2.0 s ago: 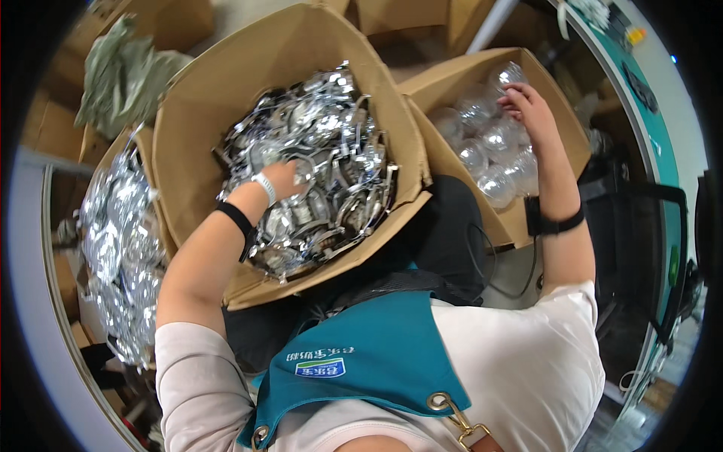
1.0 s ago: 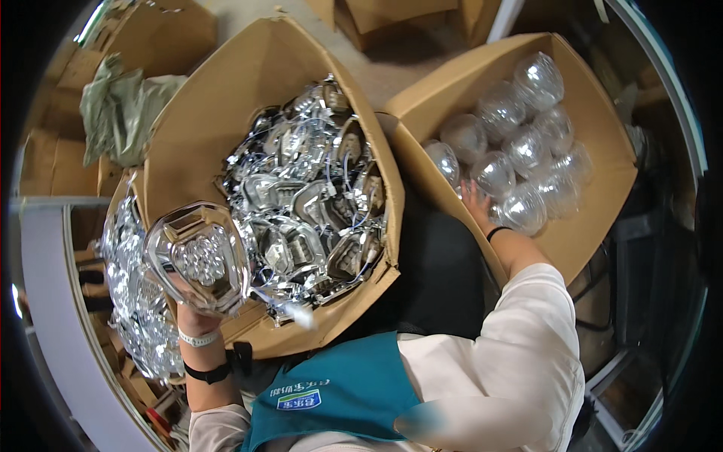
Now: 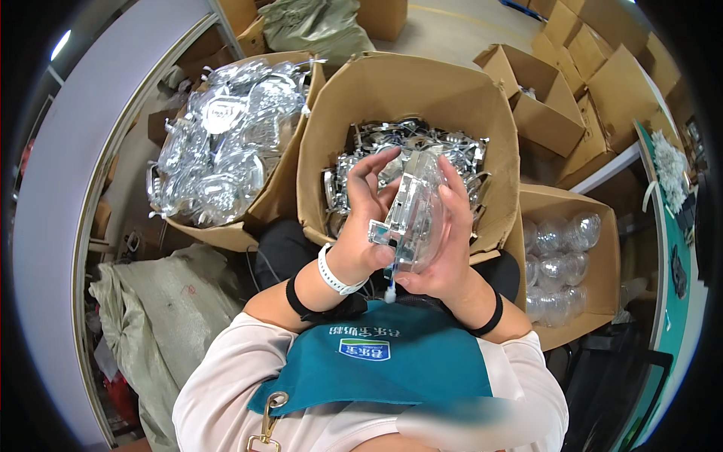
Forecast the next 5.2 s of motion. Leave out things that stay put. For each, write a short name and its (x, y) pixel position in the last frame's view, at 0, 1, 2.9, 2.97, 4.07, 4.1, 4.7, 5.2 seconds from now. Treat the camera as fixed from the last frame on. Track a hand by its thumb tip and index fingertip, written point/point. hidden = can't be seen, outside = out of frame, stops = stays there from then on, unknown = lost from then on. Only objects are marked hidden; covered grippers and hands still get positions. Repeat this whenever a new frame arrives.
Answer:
chrome LED lamp reflector with wire: (402, 212) (422, 235) (421, 170) (418, 169) (200, 167) (185, 167) (178, 125) (222, 115)
clear plastic lamp cover: (427, 212) (427, 244) (421, 167) (419, 167) (196, 173) (181, 173) (176, 124) (222, 113)
left hand: (387, 257)/(390, 147) (419, 271)/(406, 236) (385, 204)/(385, 200) (389, 207)/(386, 199) (164, 170)/(190, 149) (144, 174)/(168, 150) (140, 135)/(155, 129) (226, 138)/(198, 123)
right hand: (392, 281)/(441, 184) (452, 205)/(443, 217) (446, 205)/(427, 177) (444, 205)/(427, 177) (433, 247)/(436, 227) (433, 247)/(437, 230) stops

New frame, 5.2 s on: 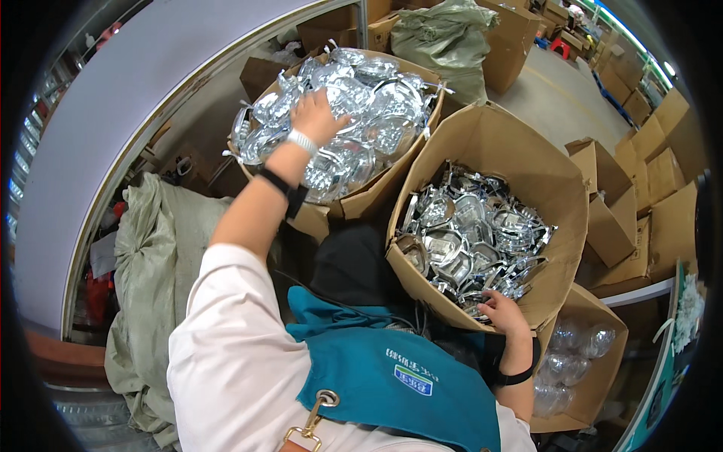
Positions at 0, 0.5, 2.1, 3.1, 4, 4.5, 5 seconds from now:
left hand: (345, 120)/(323, 90) (411, 249)/(402, 246) stops
right hand: (480, 306)/(486, 294) (477, 302)/(484, 288) (501, 295)/(504, 286) stops

